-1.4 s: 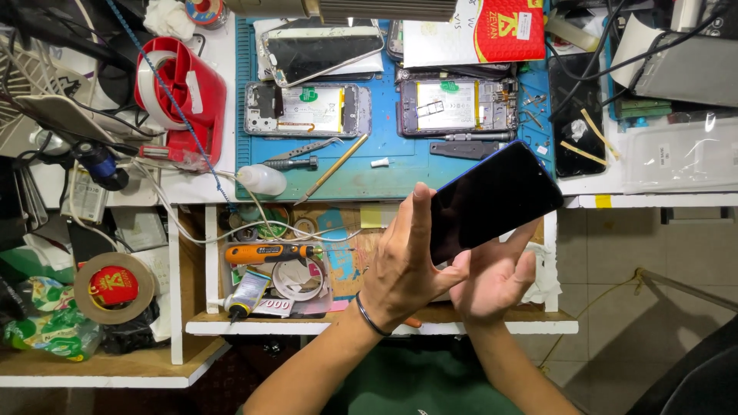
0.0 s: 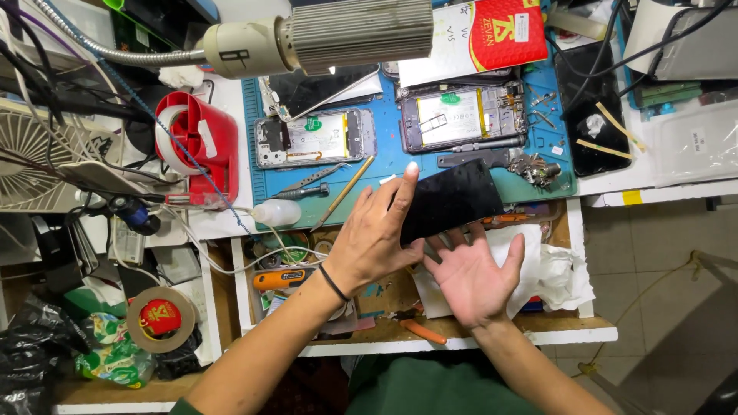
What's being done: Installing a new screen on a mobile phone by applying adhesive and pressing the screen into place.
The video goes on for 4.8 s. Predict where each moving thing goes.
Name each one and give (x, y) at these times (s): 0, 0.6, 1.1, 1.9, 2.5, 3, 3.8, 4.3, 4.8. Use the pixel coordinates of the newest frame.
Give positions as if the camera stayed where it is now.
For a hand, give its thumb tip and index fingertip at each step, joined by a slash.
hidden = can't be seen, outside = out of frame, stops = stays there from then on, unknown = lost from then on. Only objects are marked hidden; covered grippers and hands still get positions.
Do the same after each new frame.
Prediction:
blue smartphone with black screen: (445, 202) (441, 197) (434, 200) (422, 207) (420, 207) (408, 219) (390, 213) (381, 213) (381, 213)
left hand: (413, 238)/(413, 168) (411, 234)/(414, 166) (416, 235)/(410, 174) (399, 238)/(401, 174) (396, 238)/(402, 173) (394, 237)/(399, 169) (322, 222)/(259, 201) (351, 250)/(327, 210) (355, 247)/(341, 191)
right hand: (526, 238)/(470, 216) (532, 243)/(474, 224) (505, 248)/(468, 237) (489, 256)/(455, 249) (438, 266)/(442, 250) (414, 240)/(402, 195) (407, 239)/(407, 209) (401, 240)/(401, 213) (400, 239)/(402, 215)

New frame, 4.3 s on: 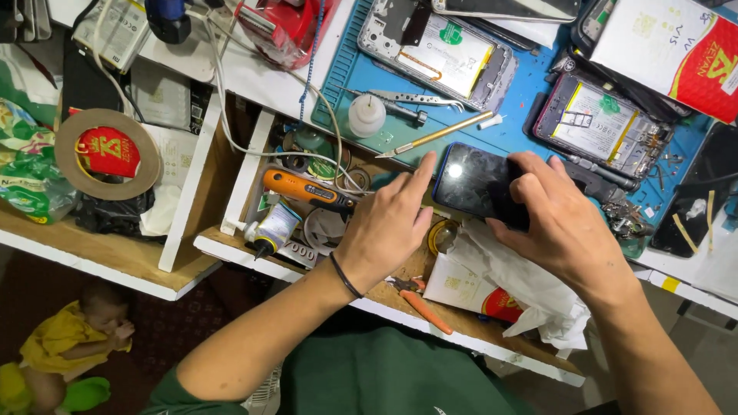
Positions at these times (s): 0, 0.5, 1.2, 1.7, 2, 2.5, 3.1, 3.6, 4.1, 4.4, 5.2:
left hand: (430, 207)/(432, 149) (428, 203)/(453, 135) (432, 206)/(454, 137) (432, 205)/(452, 136) (431, 205)/(452, 138) (430, 203)/(448, 136) (426, 164)/(452, 142) (423, 162)/(455, 145) (418, 168)/(444, 138) (322, 201)/(332, 164) (233, 250)/(273, 224)

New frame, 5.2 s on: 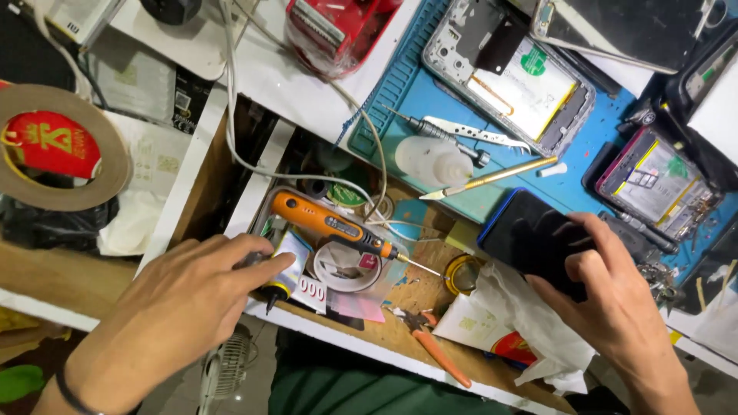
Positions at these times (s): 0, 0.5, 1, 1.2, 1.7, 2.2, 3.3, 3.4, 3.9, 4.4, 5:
blue smartphone with black screen: (542, 243) (543, 245) (539, 243) (539, 243) (545, 239) (554, 242) (577, 246) stops
yellow glue tube with black cap: (287, 262) (284, 266) (282, 263) (307, 328) (447, 302) (467, 303) (512, 205) stops
left hand: (235, 291)/(288, 261) (234, 308)/(293, 270) (254, 294)/(293, 273) (300, 360)/(327, 313) (426, 308)/(470, 298) (497, 304)/(518, 291) (542, 203)/(554, 175) stops
right hand: (537, 278)/(583, 276) (534, 283)/(570, 272) (534, 281)/(575, 275) (536, 279)/(580, 269) (538, 276)/(586, 272) (545, 276)/(587, 274) (593, 266)/(598, 282) stops

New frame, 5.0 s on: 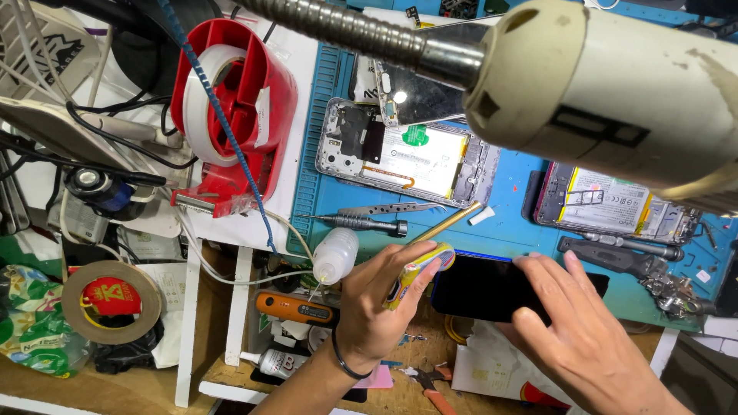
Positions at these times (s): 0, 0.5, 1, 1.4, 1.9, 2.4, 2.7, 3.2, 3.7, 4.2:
blue smartphone with black screen: (512, 290) (513, 291) (513, 290) (509, 289) (502, 288) (498, 285) stops
left hand: (439, 268)/(431, 245) (436, 265)/(432, 243) (433, 268)/(426, 244) (430, 266)/(425, 245) (428, 269)/(418, 243) (410, 262)/(414, 245) (421, 266)/(410, 249) (422, 272)/(409, 245) (419, 279)/(405, 252) (414, 278)/(405, 249)
right hand: (534, 310)/(542, 328) (537, 309)/(543, 327) (531, 313)/(543, 327) (509, 322)/(543, 325) (501, 326)/(536, 321) (503, 325)/(529, 314) (503, 323)/(527, 308) (505, 326)/(530, 312) (498, 322)/(526, 316) (493, 319)/(531, 304)

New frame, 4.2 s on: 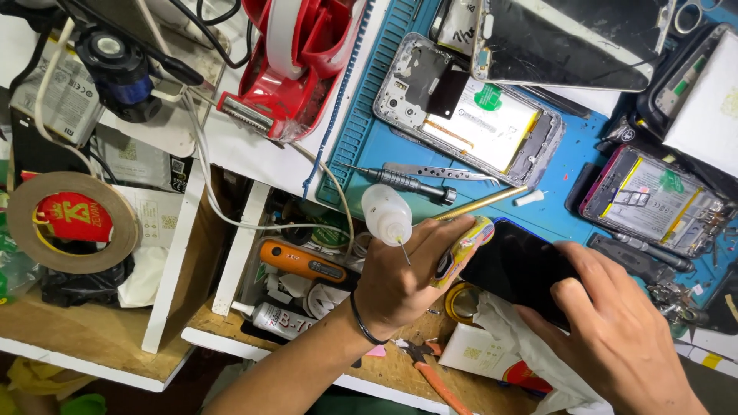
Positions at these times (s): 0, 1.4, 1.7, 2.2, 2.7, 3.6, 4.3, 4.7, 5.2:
yellow glue tube with black cap: (462, 250) (462, 249) (436, 279) (296, 320) stops
left hand: (452, 253)/(466, 220) (485, 248)/(477, 225) (474, 301)/(471, 291) (313, 339)/(309, 342) (297, 313)/(249, 316) (457, 265)/(469, 271) (464, 256)/(465, 275) (465, 259)/(467, 275) (441, 309)/(443, 290)
right hand: (522, 305)/(570, 295) (529, 305)/(577, 294) (531, 308)/(583, 301) (527, 314)/(572, 291) (527, 314)/(578, 299) (524, 312)/(568, 294) (525, 319)/(571, 308) stops

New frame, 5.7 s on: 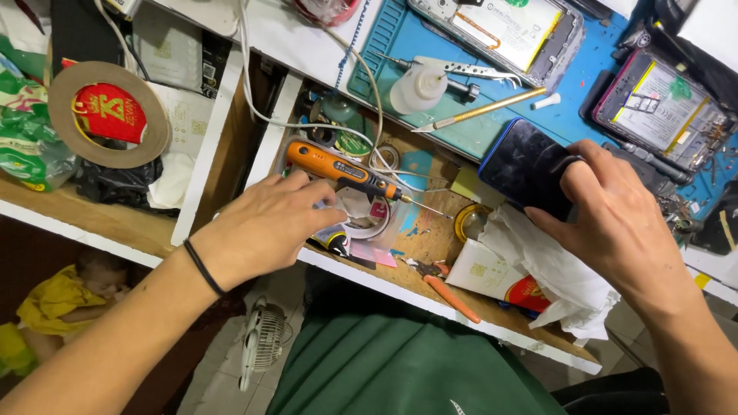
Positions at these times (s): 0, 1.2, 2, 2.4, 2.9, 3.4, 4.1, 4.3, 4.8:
yellow glue tube with black cap: (326, 233) (455, 226) (481, 141) (488, 143) (492, 122) (490, 123) (488, 125) stops
left hand: (293, 226)/(337, 218) (445, 233)/(444, 184) (497, 160)/(501, 132) (500, 142)/(507, 114) (503, 119)/(508, 91) (497, 117)/(505, 95) (495, 124)/(504, 102) stops

